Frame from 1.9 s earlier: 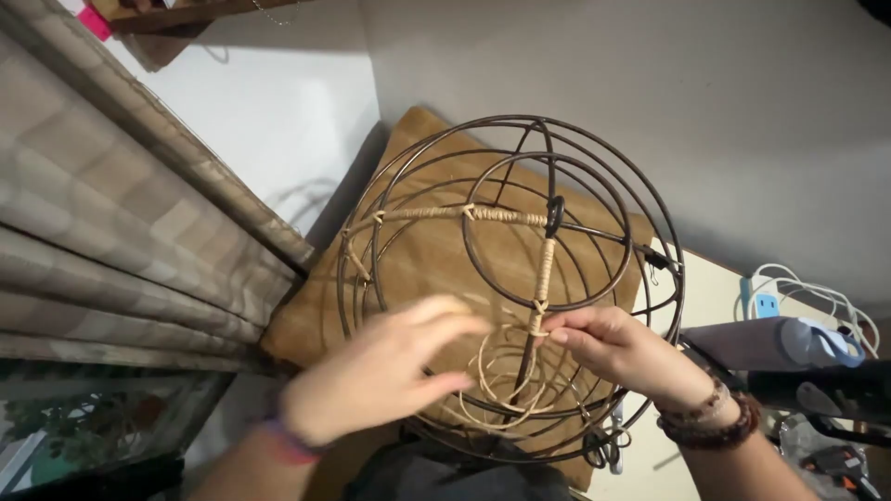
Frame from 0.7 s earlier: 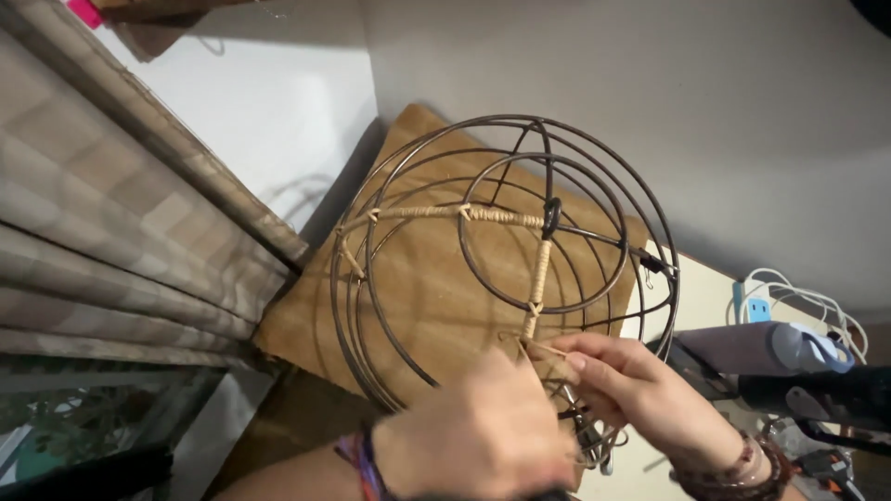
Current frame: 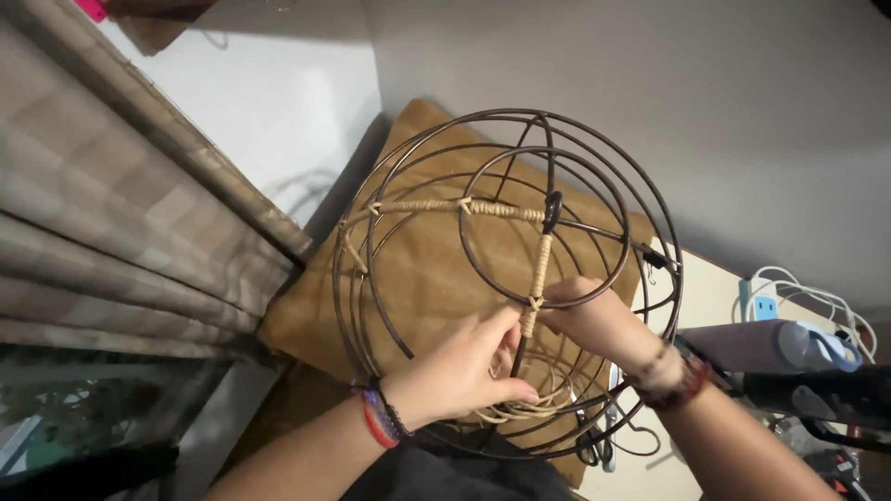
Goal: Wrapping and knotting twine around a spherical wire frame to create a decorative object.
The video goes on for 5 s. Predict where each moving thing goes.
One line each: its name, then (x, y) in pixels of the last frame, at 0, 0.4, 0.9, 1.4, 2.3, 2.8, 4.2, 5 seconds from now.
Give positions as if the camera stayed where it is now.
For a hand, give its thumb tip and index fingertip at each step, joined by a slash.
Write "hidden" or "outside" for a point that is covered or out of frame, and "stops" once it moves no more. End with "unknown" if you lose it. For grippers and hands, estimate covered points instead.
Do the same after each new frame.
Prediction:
tan twine strand: (532, 387) (509, 388) (515, 367) (514, 391) (535, 375) (538, 378) (524, 379) (532, 376)
left hand: (535, 399)/(512, 351) (527, 355)/(474, 358) (567, 471)/(609, 455) (515, 356)/(508, 364) (537, 405)/(526, 417) (526, 457)/(528, 440) (517, 380)/(486, 383) (527, 344)/(508, 350)
right hand: (526, 317)/(526, 323) (539, 329)/(535, 308) (568, 381)/(533, 347) (571, 366)/(540, 374) (575, 346)/(575, 362) (579, 375)/(537, 362) (543, 343)/(541, 331) (579, 364)/(573, 362)

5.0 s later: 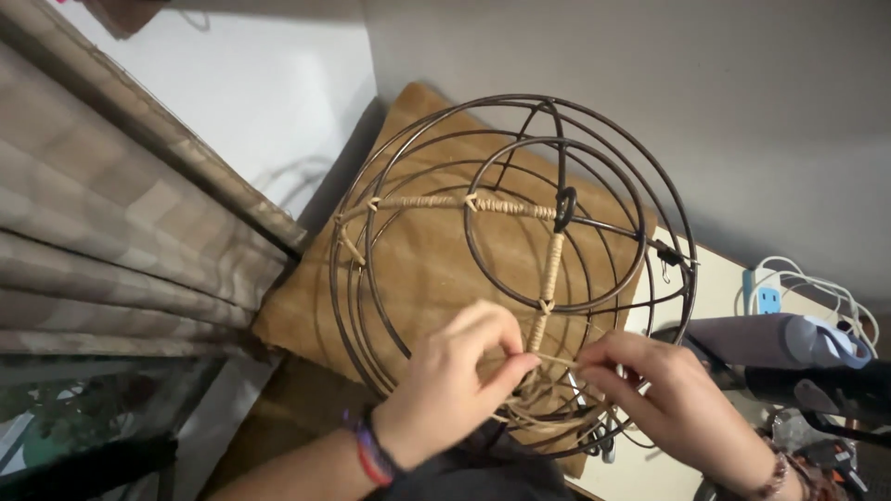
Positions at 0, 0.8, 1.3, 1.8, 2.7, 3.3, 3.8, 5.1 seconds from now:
tan twine strand: (537, 390) (533, 378) (540, 381) (512, 386) (519, 383) (529, 381) (530, 385) (546, 385)
left hand: (534, 359)/(513, 364) (550, 440)/(558, 413) (539, 337)/(519, 342) (548, 379)/(552, 344) (517, 327)/(496, 348) (512, 347)/(470, 354) (512, 361)/(495, 377) (542, 361)/(507, 353)
right hand: (587, 375)/(580, 371) (569, 358)/(578, 374) (571, 352)/(577, 369) (585, 341)/(591, 358) (524, 356)/(526, 357) (527, 345)/(525, 345) (543, 339)/(525, 335) (586, 347)/(592, 334)

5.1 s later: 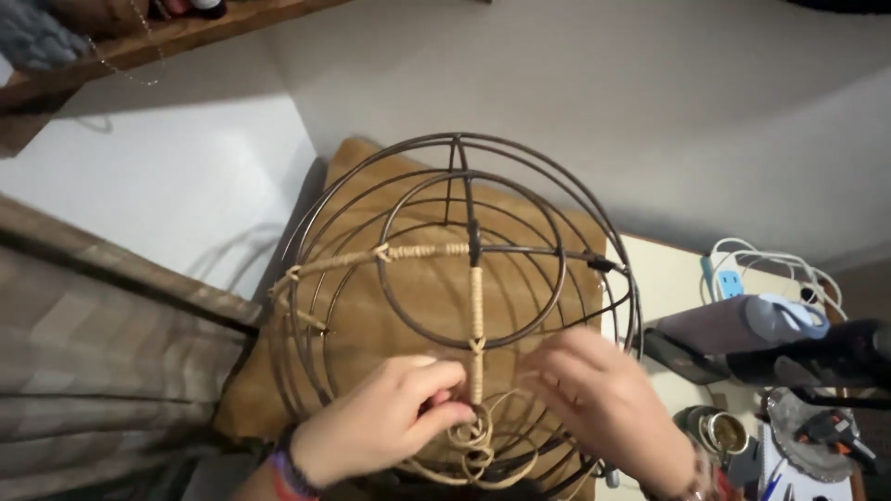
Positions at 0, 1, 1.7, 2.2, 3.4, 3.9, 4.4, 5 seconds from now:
tan twine strand: (480, 438) (474, 459) (465, 460) (464, 451) (450, 465) (458, 451) (463, 465) (465, 466)
black binder clip: (600, 264) (501, 381) (474, 398) stops
left hand: (473, 412)/(434, 410) (467, 433)/(449, 427) (430, 417)/(435, 403) (429, 404)/(440, 406) outside outside outside outside
right hand: (516, 387)/(521, 371) (516, 397)/(499, 379) (492, 406)/(481, 407) (516, 443)/(520, 440) outside (562, 433)/(574, 412) (573, 484)/(571, 490) outside/(541, 498)

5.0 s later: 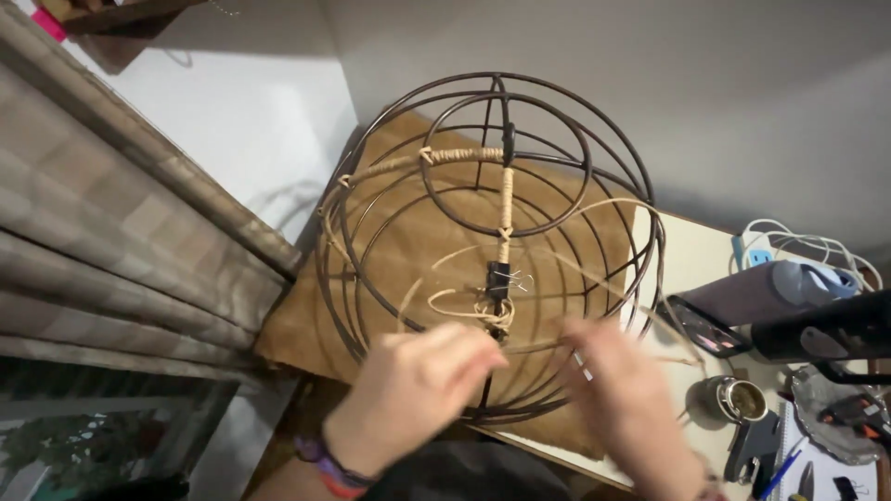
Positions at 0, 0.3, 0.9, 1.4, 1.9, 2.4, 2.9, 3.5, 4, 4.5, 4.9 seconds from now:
left hand: (498, 364)/(487, 360) (479, 367)/(470, 364) (420, 353)/(394, 369) (422, 377)/(423, 385) (467, 337)/(461, 340) (484, 343)/(469, 349) (496, 408)/(486, 406) (473, 402)/(436, 407) (444, 362)/(430, 367) (532, 408)/(508, 405) (521, 403)/(501, 401)
right hand: (564, 357)/(556, 353) (573, 364)/(575, 328) (569, 364)/(568, 355) (570, 360)/(564, 352) (522, 331)/(513, 308) (499, 302)/(513, 328) (523, 445)/(497, 389) (580, 388)/(561, 394) (631, 326)/(631, 323) (526, 413)/(521, 368) (518, 408)/(514, 362)

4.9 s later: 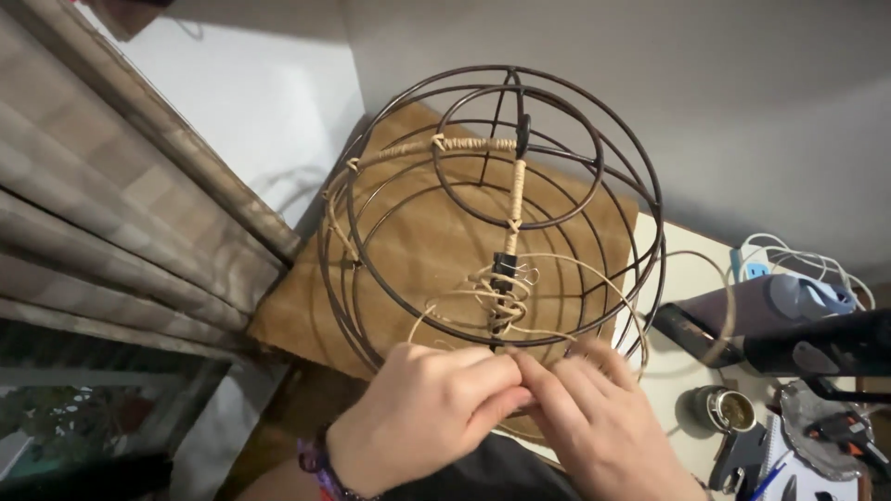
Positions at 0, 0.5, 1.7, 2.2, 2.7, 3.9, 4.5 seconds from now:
left hand: (526, 392)/(505, 389) (463, 350)/(435, 360) (509, 368)/(480, 377) (442, 339)/(407, 361) (420, 354)/(400, 318) (514, 313)/(510, 304) (504, 321)/(507, 308)
right hand: (521, 398)/(519, 352) (584, 377)/(578, 363) (555, 412)/(527, 367) (597, 376)/(604, 374) (582, 379)/(573, 378) (539, 323)/(551, 308) (554, 331)/(567, 306)

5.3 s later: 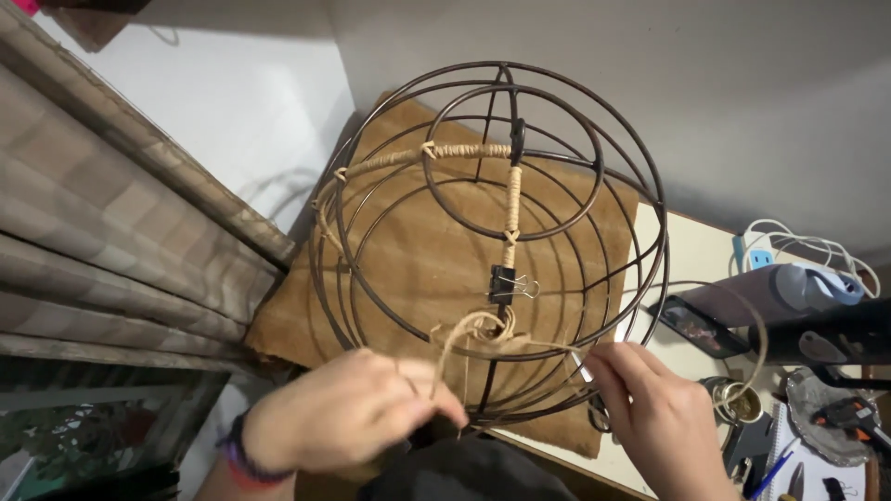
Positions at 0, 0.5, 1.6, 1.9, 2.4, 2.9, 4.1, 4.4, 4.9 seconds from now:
tan twine strand: (482, 337) (500, 340) (485, 335) stops
left hand: (435, 394)/(466, 419) (479, 312)/(501, 285) (459, 315)/(446, 306) (471, 318)/(448, 324) (342, 275)/(357, 270) (419, 287)/(402, 299) (460, 307)/(454, 310) (427, 299)/(438, 302) (383, 274)/(393, 290)
right hand: (590, 363)/(594, 365) (531, 362)/(550, 370) (560, 373)/(570, 372) (565, 368)/(574, 369) (585, 373)/(595, 378) (574, 366)/(588, 371) (576, 364)/(575, 358) (576, 368)/(577, 362) (578, 375)/(573, 365)

